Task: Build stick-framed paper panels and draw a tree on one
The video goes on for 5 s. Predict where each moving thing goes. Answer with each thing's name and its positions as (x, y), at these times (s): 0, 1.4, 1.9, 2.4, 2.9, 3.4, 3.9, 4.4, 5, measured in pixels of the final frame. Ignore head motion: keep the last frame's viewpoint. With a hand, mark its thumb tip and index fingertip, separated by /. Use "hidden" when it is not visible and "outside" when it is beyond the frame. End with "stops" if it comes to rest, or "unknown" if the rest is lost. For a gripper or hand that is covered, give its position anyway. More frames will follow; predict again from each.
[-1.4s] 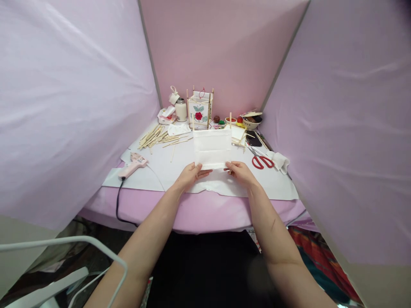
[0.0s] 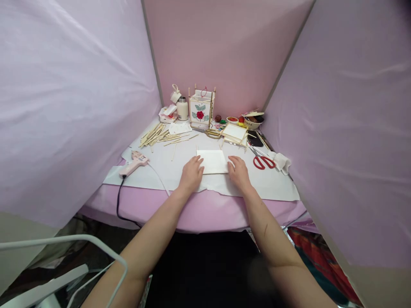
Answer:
stick-framed white paper panel: (213, 162) (204, 164) (200, 162) (191, 162) (173, 164) stops
left hand: (203, 168)/(205, 160) (203, 158)/(204, 151) (207, 164)/(207, 159) (207, 164)/(206, 160) (207, 164)/(207, 160) (192, 161)/(198, 161) (194, 161)/(198, 163) stops
right hand: (228, 163)/(225, 158) (230, 165)/(225, 157) (225, 164)/(221, 164) (223, 160)/(221, 163) (212, 161)/(210, 159) (205, 159)/(203, 158) (203, 160)/(200, 159) (201, 164)/(199, 165) (202, 169)/(196, 172)

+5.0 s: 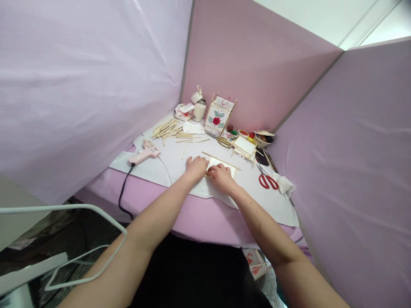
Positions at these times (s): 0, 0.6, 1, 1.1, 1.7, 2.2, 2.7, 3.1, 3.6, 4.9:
stick-framed white paper panel: (217, 168) (217, 168) (217, 168) (217, 168) (217, 168) (217, 168) (217, 168) (217, 168) (217, 168) (232, 175)
left hand: (206, 166)/(207, 170) (206, 165)/(208, 169) (205, 165)/(208, 169) (205, 165)/(208, 168) (205, 165)/(208, 169) (204, 165)/(208, 169) (208, 168)/(212, 167) (214, 168)/(218, 162) (212, 167)/(218, 159) (231, 167)/(230, 161)
right hand: (213, 175)/(205, 176) (210, 174)/(215, 172) (215, 176)/(220, 173) (216, 177)/(221, 174) (226, 181)/(232, 178) (236, 172)/(237, 170) (232, 176)/(228, 175) (221, 169)/(216, 162) (216, 167)/(209, 161) (232, 165)/(228, 161)

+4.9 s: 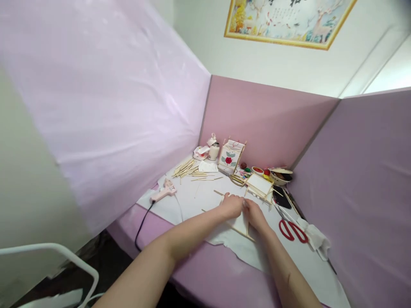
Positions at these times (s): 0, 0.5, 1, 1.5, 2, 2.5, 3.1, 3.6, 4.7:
stick-framed white paper panel: (238, 221) (245, 202) stops
left hand: (245, 210)/(244, 202) (230, 199)/(235, 192) (236, 214)/(236, 207) (236, 211)/(235, 205) (233, 210)/(233, 210) (237, 212)/(235, 216) (243, 225)/(244, 219) (243, 226)/(244, 220) (240, 217)/(238, 217)
right hand: (247, 207)/(242, 201) (254, 213)/(253, 216) (251, 216)/(248, 207) (249, 212)/(246, 206) (241, 214)/(237, 206) (246, 216)/(239, 216) (253, 218)/(245, 218) (256, 219)/(249, 219) (255, 219)/(249, 213)

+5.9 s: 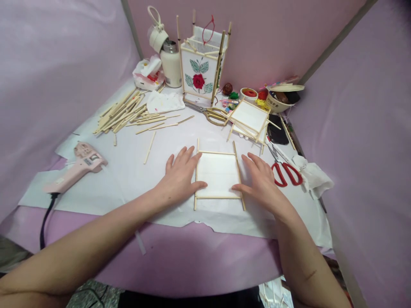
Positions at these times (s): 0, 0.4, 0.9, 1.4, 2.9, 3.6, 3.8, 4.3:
stick-framed white paper panel: (218, 175) (218, 173) (210, 169) (209, 172) stops
stick-framed white paper panel: (250, 116) (250, 116) (250, 116) (249, 114) (182, 110) (180, 118) (188, 133) hidden
stick-framed white paper panel: hidden hidden hidden hidden (249, 114) (247, 99) (218, 112) (208, 146)
left hand: (202, 181)/(200, 154) (198, 172)/(196, 157) (191, 163)/(193, 147) (189, 165)/(192, 150) (173, 129)/(177, 125) (174, 133)/(176, 129) (184, 138)/(187, 135) (192, 152)/(202, 148)
right hand: (234, 182)/(242, 157) (237, 176)/(234, 168) (247, 159)/(244, 155) (258, 118)/(262, 121) unknown

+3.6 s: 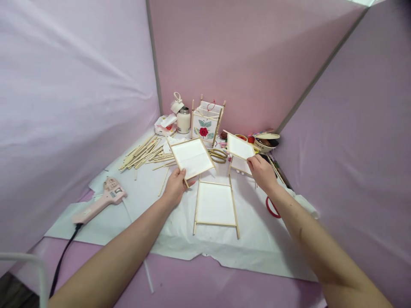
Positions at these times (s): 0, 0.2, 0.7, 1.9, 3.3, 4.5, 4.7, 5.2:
stick-framed white paper panel: (192, 158) (198, 170) hidden hidden hidden hidden hidden hidden
stick-framed white paper panel: (240, 147) (222, 158) (216, 181) (203, 164) hidden hidden hidden hidden
stick-framed white paper panel: (240, 165) (240, 165) (240, 165) (245, 163) (185, 168) (208, 158) (207, 156) (204, 150)
left hand: (187, 170)/(189, 167) (195, 174)/(197, 171) (202, 186)/(209, 182) (191, 175)/(193, 170) (193, 169)/(194, 168) (195, 162)/(194, 157) (193, 162)/(192, 159) (191, 162)/(188, 164)
right hand: (248, 162)/(245, 162) (245, 169)/(237, 169) (243, 179)/(236, 180) (263, 170)/(258, 166) (187, 149)/(185, 150) (216, 160)/(215, 150) (217, 160)/(214, 153) (215, 160)/(214, 160)

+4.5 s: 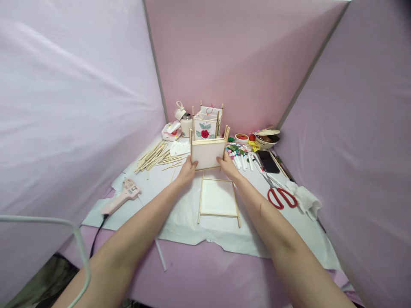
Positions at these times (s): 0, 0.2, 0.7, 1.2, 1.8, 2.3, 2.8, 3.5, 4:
stick-framed white paper panel: (218, 197) (218, 197) (218, 197) (218, 197) (218, 197) (218, 197) (219, 195) (220, 185) (220, 193)
stick-framed white paper panel: (208, 155) (207, 154) (205, 149) (207, 133) (205, 136) stops
left hand: (198, 161)/(197, 156) (196, 161)/(196, 158) (195, 161)/(193, 164) (195, 146)/(194, 145) (195, 149)/(194, 148) (203, 179)/(205, 173) (216, 209)/(211, 190) (206, 189)/(203, 175) (205, 185)/(201, 178)
right hand: (217, 157)/(216, 148) (218, 157)/(215, 151) (217, 158)/(216, 158) (216, 144)/(216, 144) (215, 150)/(215, 148) (235, 179)/(234, 174) (228, 206)/(230, 190) (238, 193)/(238, 180) (237, 193)/(237, 185)

